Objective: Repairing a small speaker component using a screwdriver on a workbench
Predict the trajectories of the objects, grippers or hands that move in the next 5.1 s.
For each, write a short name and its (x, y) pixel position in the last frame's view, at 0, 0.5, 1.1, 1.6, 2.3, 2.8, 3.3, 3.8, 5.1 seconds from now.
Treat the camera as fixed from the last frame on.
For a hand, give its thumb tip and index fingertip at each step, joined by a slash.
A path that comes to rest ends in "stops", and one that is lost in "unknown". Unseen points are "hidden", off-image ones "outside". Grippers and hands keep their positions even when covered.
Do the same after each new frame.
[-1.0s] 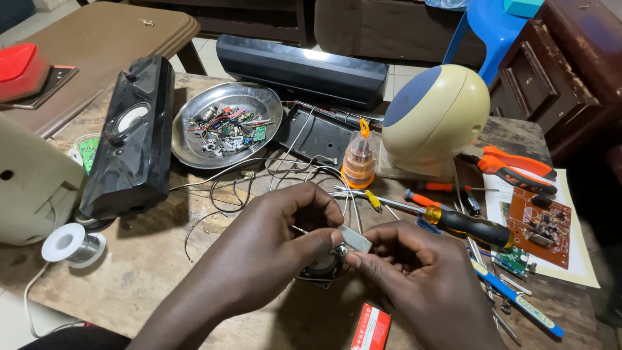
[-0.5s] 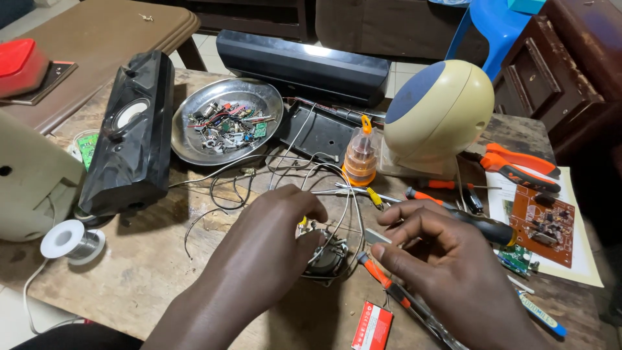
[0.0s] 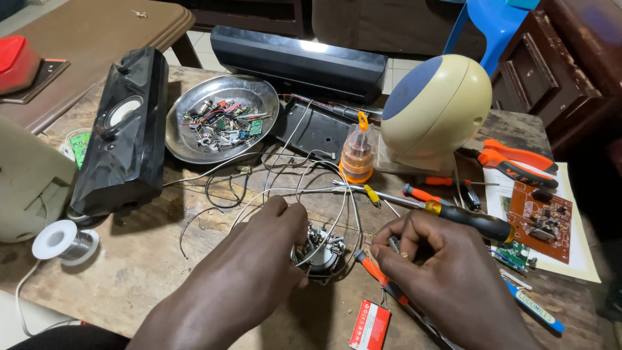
small round speaker driver with screws stuck to its magnet: (321, 255) (321, 255) (321, 255) (321, 255) (321, 255) (321, 255) (321, 255) (321, 255) (310, 265)
white cable with yellow RCA plugs: (309, 204) (296, 203) (273, 191) (273, 191) (271, 194) (269, 197) (270, 200) (273, 202) (280, 195)
small flat grey metal piece: (395, 244) (402, 250) (395, 239) (386, 241) (378, 245) (378, 247) (378, 251) (374, 258) hidden
left hand: (302, 284)/(295, 247) (240, 225)/(267, 223) (290, 268)/(312, 219) (338, 268)/(316, 210) (260, 236)/(278, 219) (317, 296)/(328, 222) (308, 306)/(312, 203) (293, 262)/(303, 231) (256, 167)/(267, 149)
right hand: (380, 251)/(415, 269) (374, 242)/(399, 260) (377, 250)/(402, 245) (387, 257)/(402, 263) (382, 256)/(387, 255) (367, 263)/(334, 222) (344, 260)/(341, 232) (337, 255)/(332, 248) (315, 291)/(317, 230)

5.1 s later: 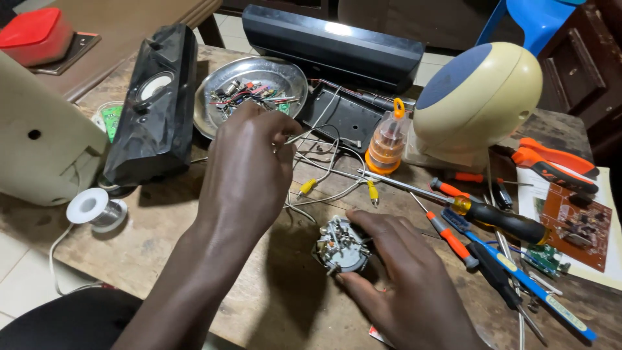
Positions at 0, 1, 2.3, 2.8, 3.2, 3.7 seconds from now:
small round speaker driver with screws stuck to its magnet: (341, 248) (403, 220) (407, 257) (423, 263) (441, 250) (408, 249)
white cable with yellow RCA plugs: (309, 177) (295, 184) stops
left hand: (287, 147)/(299, 129) (365, 166)/(396, 178) (426, 231)/(407, 224) (454, 277)/(436, 234) (452, 247)/(442, 215) (408, 214)/(425, 201)
right hand: (340, 275)/(347, 214) (388, 254)/(427, 178) (445, 220)/(410, 226) (451, 209)/(423, 202) (490, 193)/(441, 222) (422, 225)/(405, 209)

